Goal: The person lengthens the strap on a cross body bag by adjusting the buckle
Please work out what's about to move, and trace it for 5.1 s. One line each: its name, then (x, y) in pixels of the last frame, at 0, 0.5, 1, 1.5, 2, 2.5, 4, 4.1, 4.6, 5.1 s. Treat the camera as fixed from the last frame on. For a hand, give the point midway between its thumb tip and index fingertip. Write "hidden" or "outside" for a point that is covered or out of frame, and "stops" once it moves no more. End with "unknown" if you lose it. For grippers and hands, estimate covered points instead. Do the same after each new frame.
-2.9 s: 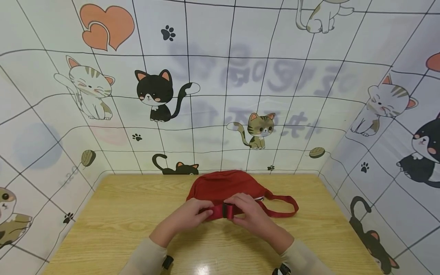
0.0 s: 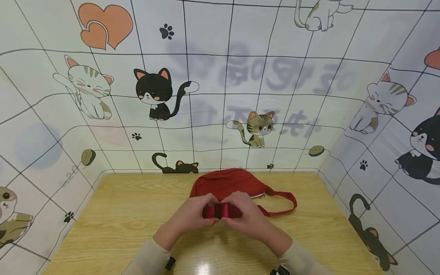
left hand: (221, 214) (216, 213) (216, 214) (213, 214) (216, 215) (213, 214) (208, 214) (207, 214) (202, 212) (202, 212)
right hand: (224, 212) (237, 211) (226, 214) (242, 213) (220, 214) (229, 213) (254, 212) (254, 213) (267, 210) (251, 212)

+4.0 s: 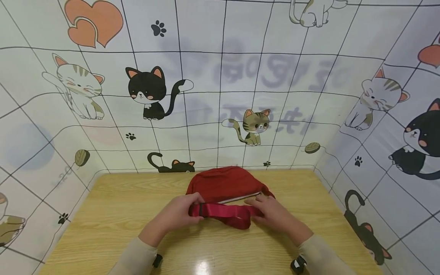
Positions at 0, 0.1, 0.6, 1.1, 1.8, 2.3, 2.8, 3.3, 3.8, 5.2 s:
left hand: (205, 213) (204, 213) (198, 211) (198, 211) (197, 211) (195, 209) stops
right hand: (251, 210) (250, 212) (263, 208) (247, 210) (243, 213) (268, 206) (233, 206) (224, 208) (229, 207) (231, 208)

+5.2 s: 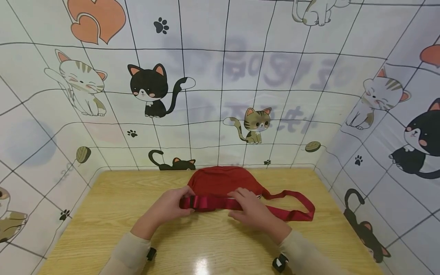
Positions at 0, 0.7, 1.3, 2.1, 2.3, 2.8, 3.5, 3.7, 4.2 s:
left hand: (196, 205) (196, 205) (197, 205) (202, 206) (203, 206) (198, 207) (188, 204) (182, 203) (180, 203)
right hand: (231, 206) (218, 203) (233, 204) (207, 204) (204, 204) (207, 205) (216, 202) (221, 201) (220, 205)

